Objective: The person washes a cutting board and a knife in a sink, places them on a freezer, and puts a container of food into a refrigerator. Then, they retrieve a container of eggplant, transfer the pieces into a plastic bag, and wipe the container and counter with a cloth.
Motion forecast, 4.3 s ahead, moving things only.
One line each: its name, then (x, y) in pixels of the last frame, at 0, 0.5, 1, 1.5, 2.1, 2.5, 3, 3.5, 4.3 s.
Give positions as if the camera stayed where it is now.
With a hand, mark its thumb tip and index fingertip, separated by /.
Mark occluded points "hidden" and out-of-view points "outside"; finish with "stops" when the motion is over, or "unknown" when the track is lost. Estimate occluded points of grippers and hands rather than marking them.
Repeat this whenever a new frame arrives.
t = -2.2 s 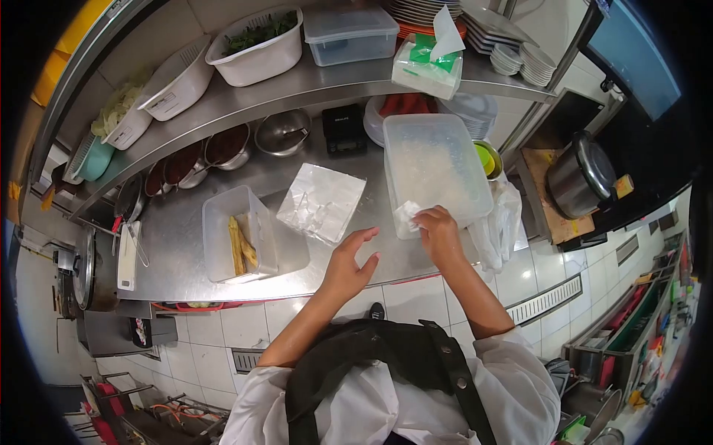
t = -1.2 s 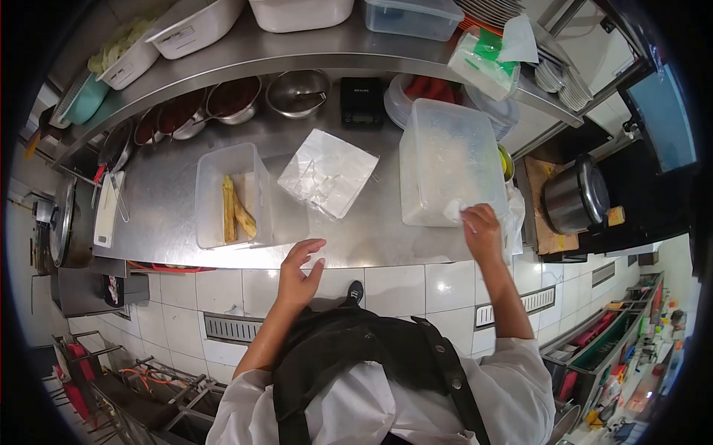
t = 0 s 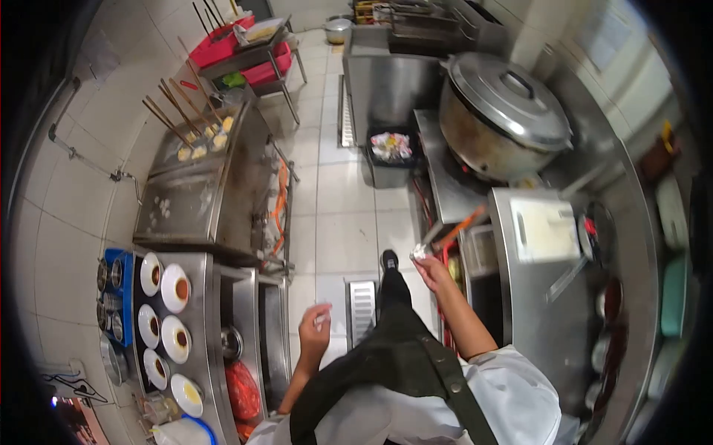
small crumpled white tissue: (420, 253) (385, 136) hidden hidden hidden hidden hidden hidden hidden
open clear plastic container: (549, 443) (549, 443) (549, 443) (549, 443) (549, 443) outside (542, 434) (542, 428) (499, 357)
straight peeled eggplant piece: (543, 431) (543, 431) (543, 431) (543, 431) (543, 431) (551, 433) (539, 420) (538, 402) (502, 328)
curved peeled eggplant piece: (534, 441) (534, 441) (534, 441) (534, 441) (534, 441) outside (528, 432) (529, 415) (473, 349)
left hand: (326, 317)/(327, 308) (319, 196)/(319, 189) (316, 184)/(318, 174) (417, 207)/(425, 205) outside/(543, 428) outside/(546, 439) (516, 428)/(540, 420) (514, 428)/(540, 414) (452, 374)/(473, 351)
right hand: (420, 259)/(419, 251) (392, 141)/(394, 142) (398, 236)/(403, 240) (460, 342)/(457, 340) outside outside outside outside (499, 354)/(511, 348)

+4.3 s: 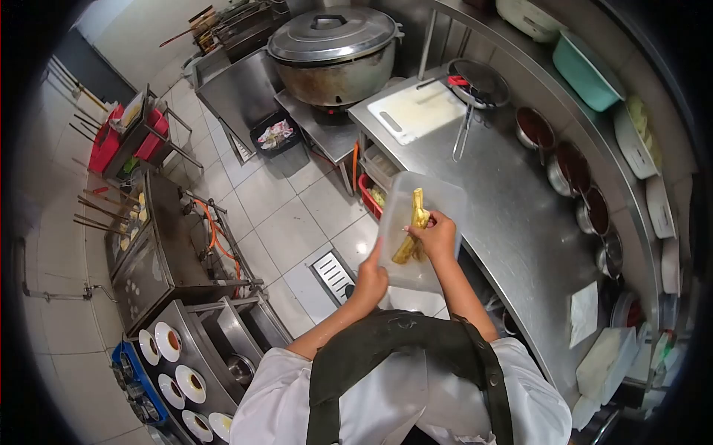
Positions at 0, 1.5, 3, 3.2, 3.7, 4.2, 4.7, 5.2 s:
open clear plastic container: (421, 231) (387, 237) (543, 251) (554, 255) stops
straight peeled eggplant piece: (418, 209) (416, 117) stops
curved peeled eggplant piece: (408, 244) (447, 124) stops
left hand: (379, 269)/(381, 237) (364, 269)/(360, 249) (514, 261)/(517, 235) (530, 261)/(527, 242) (573, 257)/(578, 232) (605, 269)/(614, 246) (607, 267)/(604, 243) (632, 294)/(642, 282)
right hand: (410, 226)/(423, 216) (442, 260)/(443, 257) (638, 354)/(643, 357) (649, 353)/(650, 355) (589, 344)/(588, 345) unknown

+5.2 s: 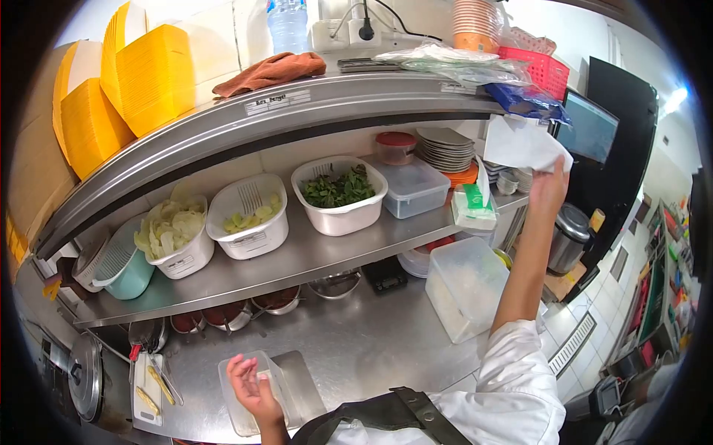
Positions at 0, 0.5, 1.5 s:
large white tissue sheets: (524, 144) (523, 165) (250, 381)
left hand: (263, 379)/(248, 363) (292, 371)/(285, 359) (215, 397)/(197, 385)
right hand: (559, 157)/(551, 152) (549, 171)/(540, 160) (241, 376)/(232, 369)

